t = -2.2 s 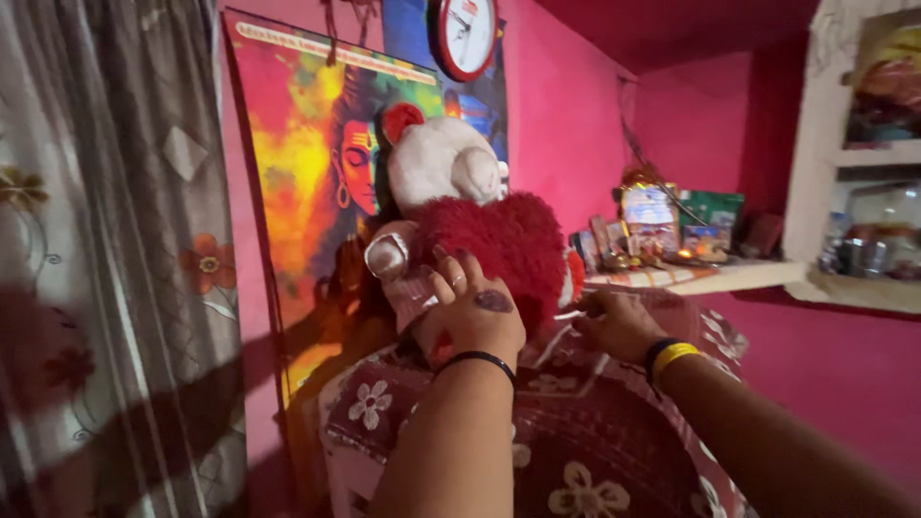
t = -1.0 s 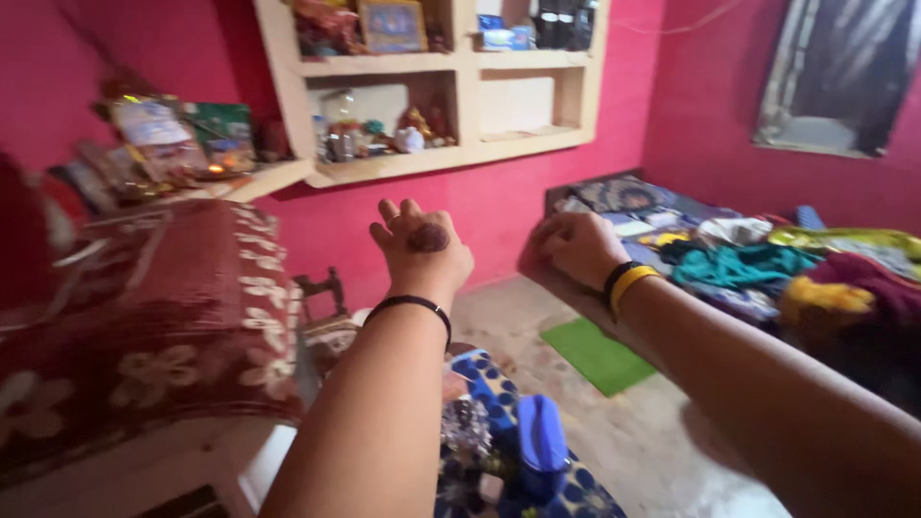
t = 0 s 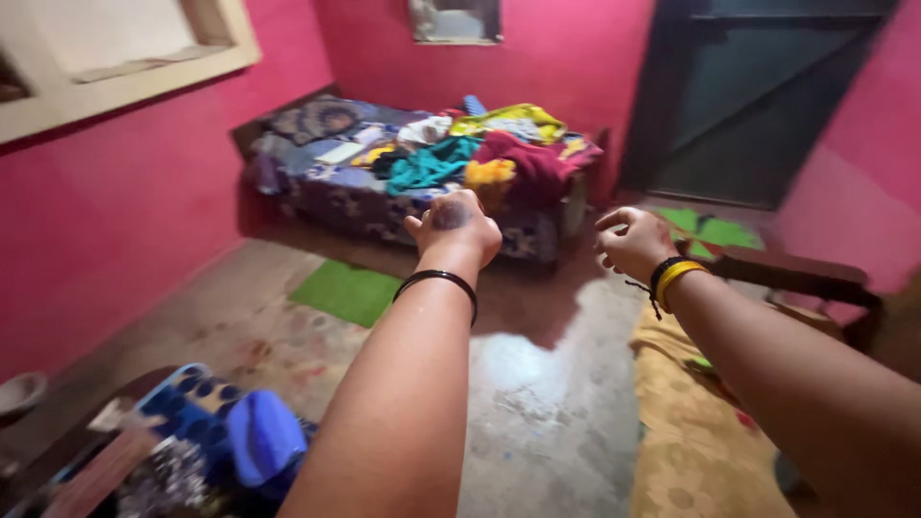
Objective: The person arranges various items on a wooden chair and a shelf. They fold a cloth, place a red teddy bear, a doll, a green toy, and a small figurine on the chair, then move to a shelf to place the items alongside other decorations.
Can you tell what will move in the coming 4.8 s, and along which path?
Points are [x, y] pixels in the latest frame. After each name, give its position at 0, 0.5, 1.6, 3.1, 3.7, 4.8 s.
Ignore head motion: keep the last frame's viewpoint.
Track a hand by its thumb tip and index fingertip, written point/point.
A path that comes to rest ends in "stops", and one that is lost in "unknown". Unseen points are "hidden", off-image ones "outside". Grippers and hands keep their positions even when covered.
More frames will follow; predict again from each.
left hand: [479, 222]/[471, 208] [554, 253]/[554, 249] [599, 345]/[615, 331] [725, 416]/[747, 411] [652, 368]/[665, 345] [667, 414]/[679, 422]
right hand: [604, 237]/[598, 228] [712, 310]/[707, 304] [810, 486]/[810, 488] outside outside outside

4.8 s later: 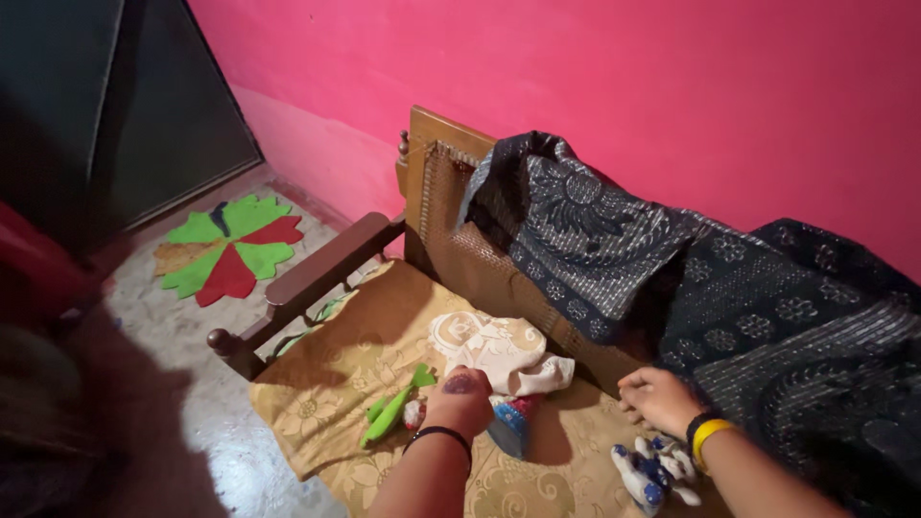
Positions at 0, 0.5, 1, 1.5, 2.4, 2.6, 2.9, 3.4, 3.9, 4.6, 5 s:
green-haired doll in red and blue dress: [514, 420] [514, 420] [493, 374] [528, 367] [555, 366] [554, 372] [589, 316] [538, 259] [278, 256] hidden hidden
white patterned cloth: [499, 353] [499, 353] [468, 309] [458, 295] [485, 332] [485, 332] [485, 332] [485, 332] [485, 332] hidden hidden
left hand: [478, 403]/[487, 394] [462, 387]/[462, 382] [477, 355]/[464, 340] [458, 306]/[442, 297] [559, 370]/[555, 373] [543, 377]/[546, 358] [545, 330]/[549, 307] [493, 245]/[493, 213] [342, 315]/[333, 293] unknown
right hand: [622, 390]/[621, 388] [534, 387]/[538, 380] [496, 367]/[499, 370] [520, 385]/[521, 389] [539, 393]/[545, 376] [542, 397]/[549, 373] [581, 324]/[587, 261] [526, 294]/[523, 231] [343, 238]/[334, 190] unknown

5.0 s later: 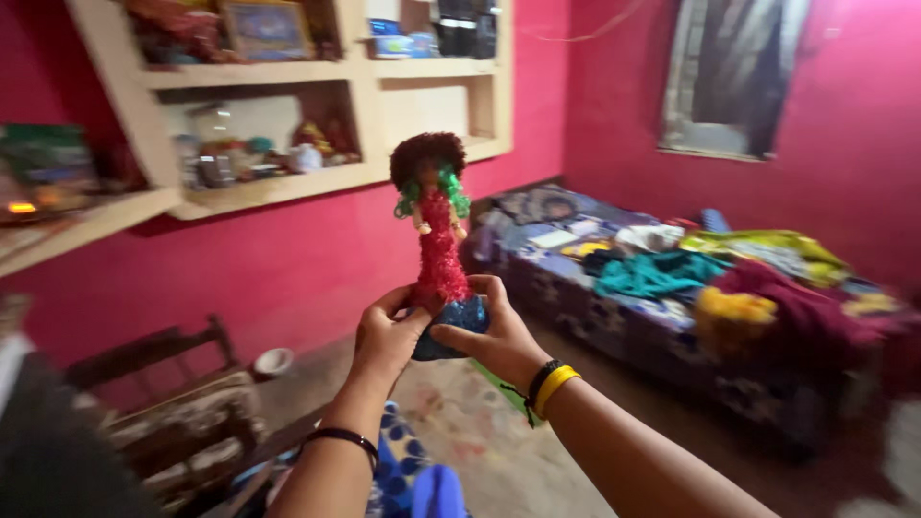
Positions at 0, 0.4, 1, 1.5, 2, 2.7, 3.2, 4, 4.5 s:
green-haired doll in red and blue dress: [440, 256] [275, 246] outside outside outside outside outside outside outside
left hand: [437, 298]/[431, 290] [289, 290]/[269, 291] outside outside outside outside outside outside outside
right hand: [438, 335]/[464, 284] [296, 360]/[318, 268] outside outside outside outside outside outside outside

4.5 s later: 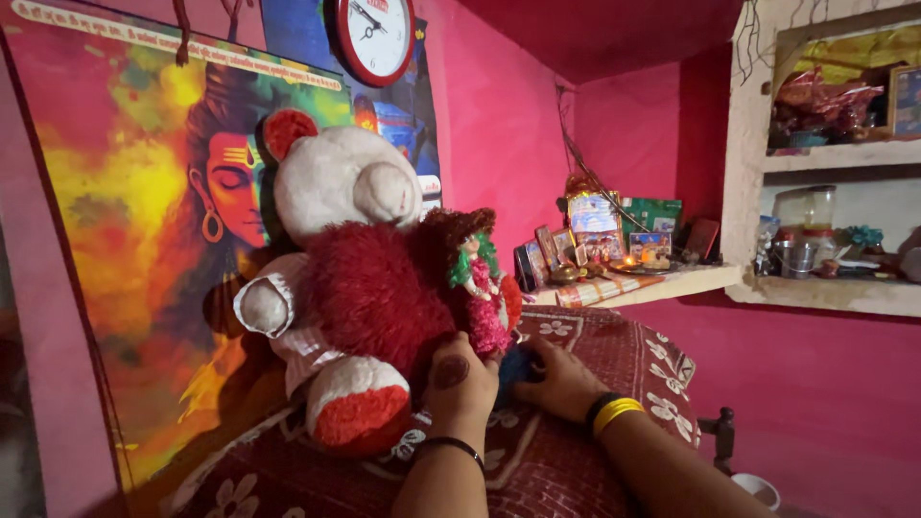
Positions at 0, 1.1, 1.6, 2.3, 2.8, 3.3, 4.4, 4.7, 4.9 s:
left hand: [496, 354]/[470, 347] [514, 390]/[513, 374] [535, 373]/[526, 373] outside unknown
right hand: [515, 389]/[525, 346] [555, 350]/[562, 348] [639, 405]/[637, 387] outside unknown

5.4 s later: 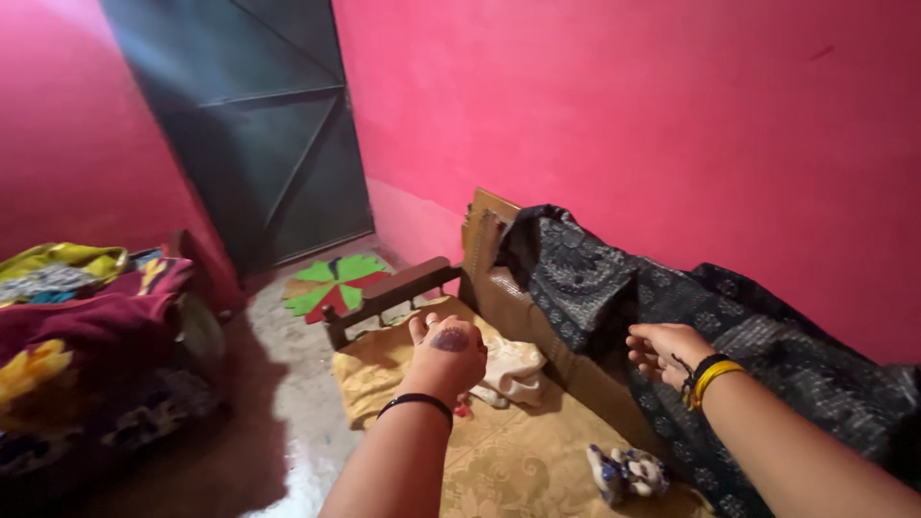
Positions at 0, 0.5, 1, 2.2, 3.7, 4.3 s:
white patterned cloth: [511, 371] [511, 371] [511, 371] [511, 371] [477, 386] [490, 370]
green plastic toy: [411, 377] [411, 377] [411, 377] [411, 377] [411, 377] [404, 354]
small red and white figurine: [463, 407] [463, 407] [463, 407] [463, 407] [463, 407] [414, 351]
left hand: [479, 352]/[474, 348] [532, 350]/[527, 349] [533, 332]/[530, 329] [454, 311]/[454, 313] [407, 367]/[409, 367] [402, 398]/[403, 397]
right hand: [634, 330]/[636, 338] [682, 348]/[684, 359] [671, 329]/[673, 341] [552, 319]/[553, 326] [476, 381]/[475, 380] [432, 394]/[427, 389]

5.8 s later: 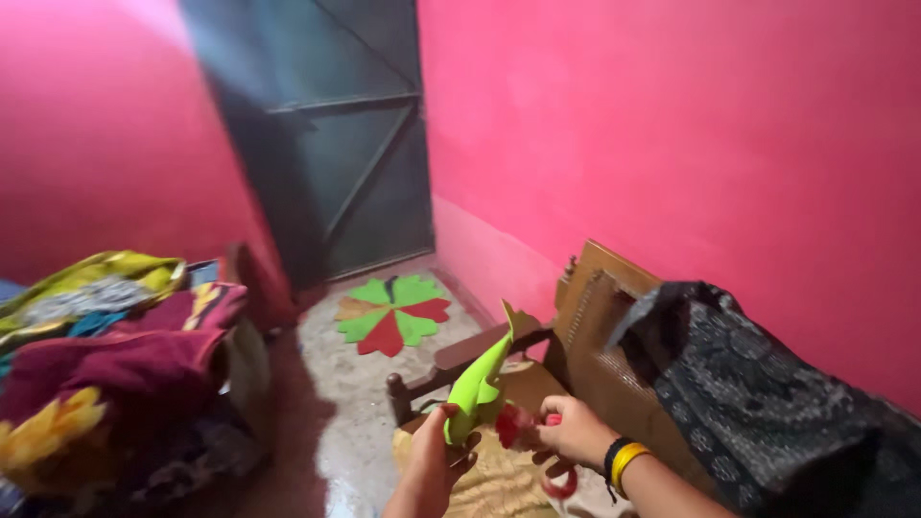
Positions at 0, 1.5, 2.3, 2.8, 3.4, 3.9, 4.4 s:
green plastic toy: [478, 386] outside hidden hidden hidden hidden hidden
small red and white figurine: [530, 436] outside hidden hidden hidden hidden hidden
left hand: [444, 411]/[457, 412] outside unknown
right hand: [524, 434]/[533, 428] outside unknown

